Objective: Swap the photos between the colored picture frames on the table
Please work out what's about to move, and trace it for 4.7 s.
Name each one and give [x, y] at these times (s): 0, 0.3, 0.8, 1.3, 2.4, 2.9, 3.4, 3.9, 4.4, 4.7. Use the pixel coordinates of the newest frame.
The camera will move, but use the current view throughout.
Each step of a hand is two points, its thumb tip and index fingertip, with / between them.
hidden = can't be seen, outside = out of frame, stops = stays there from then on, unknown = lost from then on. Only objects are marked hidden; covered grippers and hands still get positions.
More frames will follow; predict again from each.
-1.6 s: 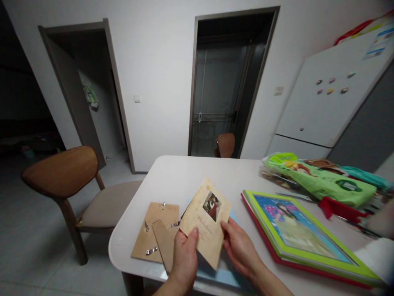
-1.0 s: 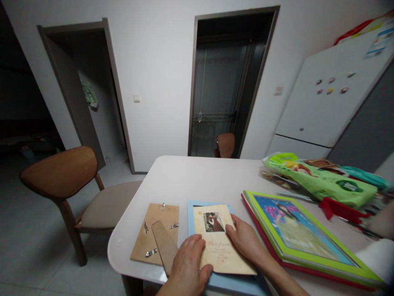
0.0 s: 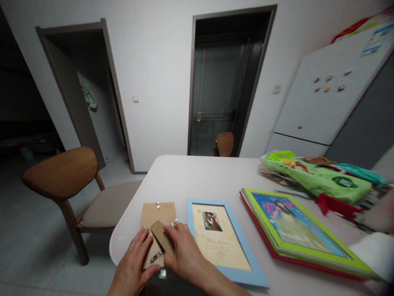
brown backing board with stand: [157, 232] [203, 233] [219, 228] [212, 221] [211, 225] [211, 224] [207, 224] [209, 226] [211, 226] [217, 215]
light blue picture frame: [219, 238] [219, 238] [217, 233] [212, 230] [213, 232] [213, 232] [211, 232] [212, 232] [212, 232] [211, 219]
left hand: [157, 262]/[155, 237] [202, 276]/[198, 237] [215, 265]/[213, 245] [217, 263]/[213, 247] [220, 284]/[207, 256] [217, 282]/[206, 259] [217, 281]/[204, 261] [215, 282]/[203, 260] [216, 283]/[206, 256] [209, 251]/[200, 244]
right hand: [170, 254]/[163, 230] [226, 258]/[212, 240] [238, 255]/[224, 238] [233, 255]/[222, 240] [231, 233]/[224, 224] [228, 268]/[213, 258] [208, 234]/[194, 229] [208, 205]/[207, 209] [207, 203]/[205, 205] [236, 208]/[228, 207]

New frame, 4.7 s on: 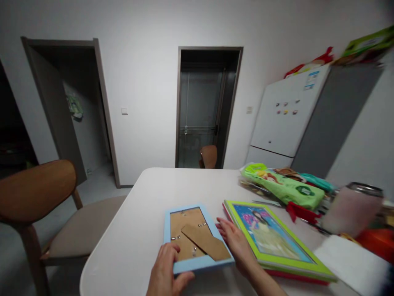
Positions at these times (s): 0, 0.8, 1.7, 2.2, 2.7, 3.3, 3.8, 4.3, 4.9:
pink portrait photo with cream back: hidden [271, 227] [192, 191] [192, 192] [191, 194] [195, 206] hidden hidden hidden
brown backing board with stand: [193, 233] hidden hidden hidden hidden hidden [225, 263] [203, 270] [202, 264]
light blue picture frame: [194, 236] [270, 229] [192, 193] [191, 194] [191, 194] [195, 209] [224, 265] [203, 271] [202, 266]
stacked green and red picture frames: [268, 235] [268, 235] [194, 213] [193, 199] stops
left hand: [191, 273]/[182, 266] [263, 260]/[255, 235] [181, 203]/[178, 200] [212, 197]/[190, 164] [171, 187]/[184, 210] [187, 211]/[187, 210] unknown
right hand: [218, 223]/[211, 222] [291, 226]/[284, 219] [210, 196]/[207, 195] [210, 194]/[213, 162] [209, 188]/[209, 213] [198, 231]/[195, 221] [245, 241]/[232, 228] [225, 261]/[216, 242] [221, 251]/[216, 246]

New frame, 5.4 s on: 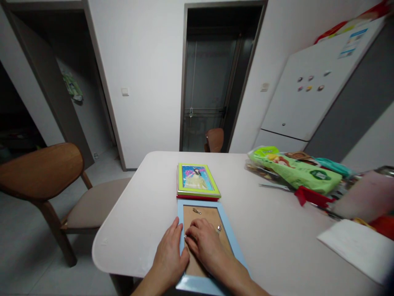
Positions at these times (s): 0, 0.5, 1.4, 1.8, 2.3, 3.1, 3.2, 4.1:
pink portrait photo with cream back: hidden hidden hidden [209, 240] [221, 241] [183, 232] [184, 236] [186, 220]
brown backing board with stand: [206, 238] [205, 238] [207, 234] [162, 236] [155, 235] [151, 236] stops
light blue picture frame: [206, 242] [205, 242] [208, 244] [210, 242] [224, 245] [222, 242] [222, 243] [221, 246]
left hand: [182, 247]/[183, 225] [181, 248]/[182, 225] [190, 235]/[186, 223] [153, 223]/[154, 224] [165, 229]/[161, 211] [162, 247]/[164, 235] [162, 250]/[165, 239] [182, 249]/[189, 225]
right hand: [188, 236]/[186, 237] [194, 236]/[189, 236] [213, 245]/[204, 231] [226, 231]/[225, 216] [239, 227]/[236, 207] [240, 227]/[239, 215] [239, 228]/[239, 215] [202, 221]/[202, 207]

